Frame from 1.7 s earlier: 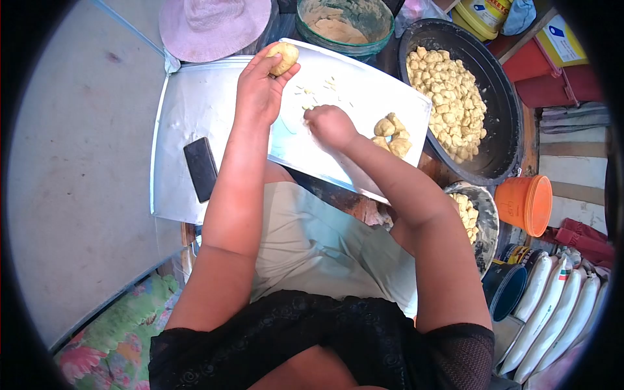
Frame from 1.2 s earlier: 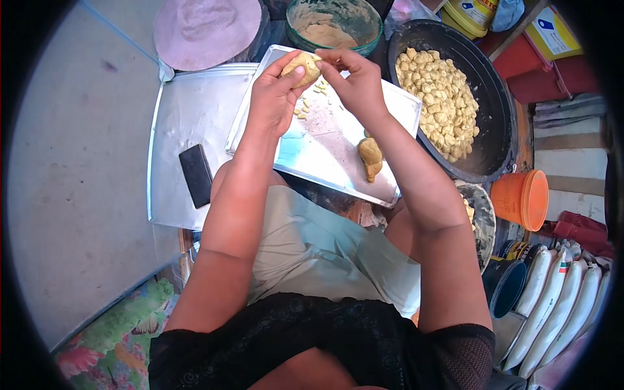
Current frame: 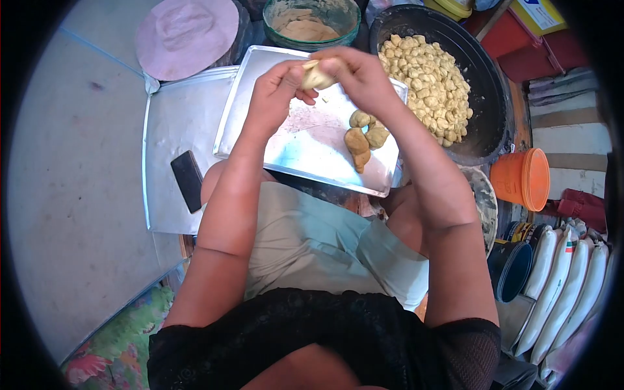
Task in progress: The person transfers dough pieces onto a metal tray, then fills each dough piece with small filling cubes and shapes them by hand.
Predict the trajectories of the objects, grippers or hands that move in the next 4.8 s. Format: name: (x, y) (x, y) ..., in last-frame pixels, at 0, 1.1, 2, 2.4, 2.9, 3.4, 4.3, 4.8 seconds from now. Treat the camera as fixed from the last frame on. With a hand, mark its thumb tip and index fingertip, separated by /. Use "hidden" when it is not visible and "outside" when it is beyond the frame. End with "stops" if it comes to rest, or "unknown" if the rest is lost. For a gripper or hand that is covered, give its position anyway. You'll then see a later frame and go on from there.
pale yellow dough piece: (316, 75) (260, 67) (266, 66) (269, 69) (259, 67) (255, 68) stops
left hand: (301, 69)/(312, 67) (249, 56)/(258, 58) (260, 62)/(264, 52) (260, 60)/(270, 51) (247, 60)/(253, 49) (248, 63)/(249, 52) stops
right hand: (319, 66)/(318, 59) (291, 82)/(290, 76) (281, 46)/(285, 38) (275, 73)/(276, 60) (326, 73)/(330, 71) (309, 85)/(305, 81) (315, 76)/(305, 70) (317, 83)/(316, 79)

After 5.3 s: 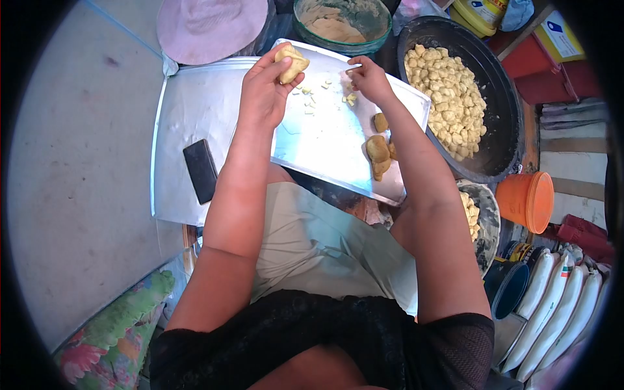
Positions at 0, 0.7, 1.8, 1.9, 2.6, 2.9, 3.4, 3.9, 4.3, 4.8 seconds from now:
pale yellow dough piece: (291, 63) (337, 87) (464, 75) hidden hidden hidden hidden hidden hidden hidden
small round dough piece: (380, 122) (380, 122) (380, 122) (380, 122) (307, 66) (270, 57) (274, 60) (273, 57) (273, 57) (291, 53)
left hand: (287, 59)/(290, 47) (332, 82)/(337, 68) (314, 59)/(318, 52) (310, 55)/(315, 52) (299, 56)/(306, 57) (256, 46)/(261, 43) (257, 54)/(261, 44) (260, 54)/(259, 44) (258, 54)/(258, 43) (281, 53)/(283, 39)
right hand: (351, 76)/(349, 69) (358, 78)/(362, 71) (470, 61)/(469, 64) (462, 77)/(471, 74) (334, 71)/(335, 63) (311, 88)/(308, 82) (319, 72)/(318, 67) (323, 85)/(323, 83) (291, 81)/(294, 79) (298, 45)/(300, 39)

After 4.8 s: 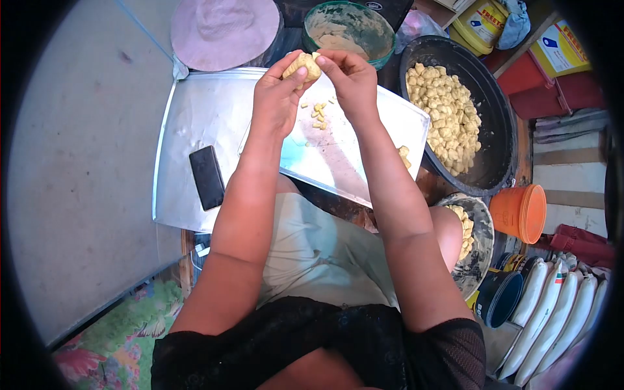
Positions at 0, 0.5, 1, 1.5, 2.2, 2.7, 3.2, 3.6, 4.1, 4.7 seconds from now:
small round dough piece: (303, 67) (297, 78) (337, 87) (301, 79) (316, 84) (329, 93) (334, 88) (371, 111) hidden hidden
oval dough piece: (378, 163) (378, 163) (378, 163) (378, 163) (378, 163) (378, 163) (378, 163) (378, 163) (381, 165) (365, 113)
lumpy dough piece: (402, 163) (402, 163) (402, 163) (402, 163) (402, 163) (402, 163) (402, 163) (402, 163) (402, 163) (403, 131)
left hand: (302, 67)/(303, 53) (299, 67)/(300, 51) (328, 81)/(334, 73) (290, 69)/(296, 67) (309, 71)/(312, 73) (324, 80)/(328, 80) (329, 88)/(332, 75) (372, 105)/(365, 88) (380, 177)/(386, 165) (373, 117)/(368, 106)
right hand: (319, 61)/(320, 55) (300, 85)/(293, 71) (326, 96)/(345, 57) (308, 136)/(307, 135) (323, 85)/(330, 74) (329, 89)/(331, 83) (330, 102)/(334, 82) (368, 121)/(367, 102) (420, 153)/(419, 128) (399, 126)/(390, 102)

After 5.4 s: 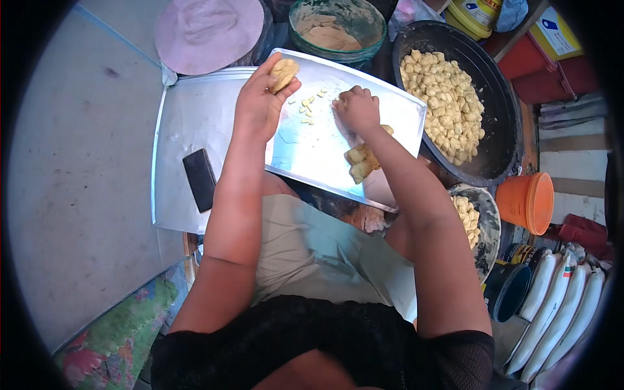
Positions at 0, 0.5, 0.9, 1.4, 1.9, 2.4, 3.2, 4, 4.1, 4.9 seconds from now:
oval dough piece: (283, 74) (315, 83) (318, 83) (320, 84) (336, 98) (348, 103) hidden hidden hidden hidden
lumpy dough piece: (386, 131) (386, 131) (386, 131) (386, 131) (386, 131) (386, 131) (359, 114) (288, 69) (291, 70) (313, 79)
left hand: (272, 75)/(278, 55) (305, 84)/(312, 65) (308, 81)/(317, 66) (313, 81)/(319, 68) (328, 100)/(337, 84) (351, 102)/(347, 93) (311, 79)/(312, 73) (278, 65)/(290, 65) (282, 67)/(294, 67) (305, 76)/(314, 76)
right hand: (338, 104)/(343, 98) (342, 65)/(346, 57) (351, 73)/(354, 59) (323, 110)/(326, 93) (337, 119)/(333, 74) (348, 98)/(346, 82) (357, 111)/(356, 107) (327, 70)/(327, 66) (333, 60)/(333, 54) (343, 100)/(346, 95)

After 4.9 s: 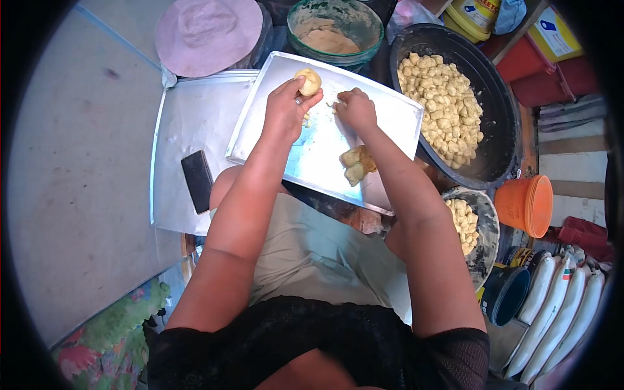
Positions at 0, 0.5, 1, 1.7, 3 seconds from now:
lumpy dough piece: (308, 82) (309, 78) (315, 77) (329, 88) (275, 74)
left hand: (301, 79)/(310, 79) (301, 74)/(313, 74) (306, 75)/(319, 71) (322, 83)/(323, 78) (264, 66)/(273, 67)
right hand: (339, 103)/(342, 98) (311, 86)/(314, 72) (318, 81)/(318, 64) (326, 104)/(328, 83) (317, 113)/(308, 109)

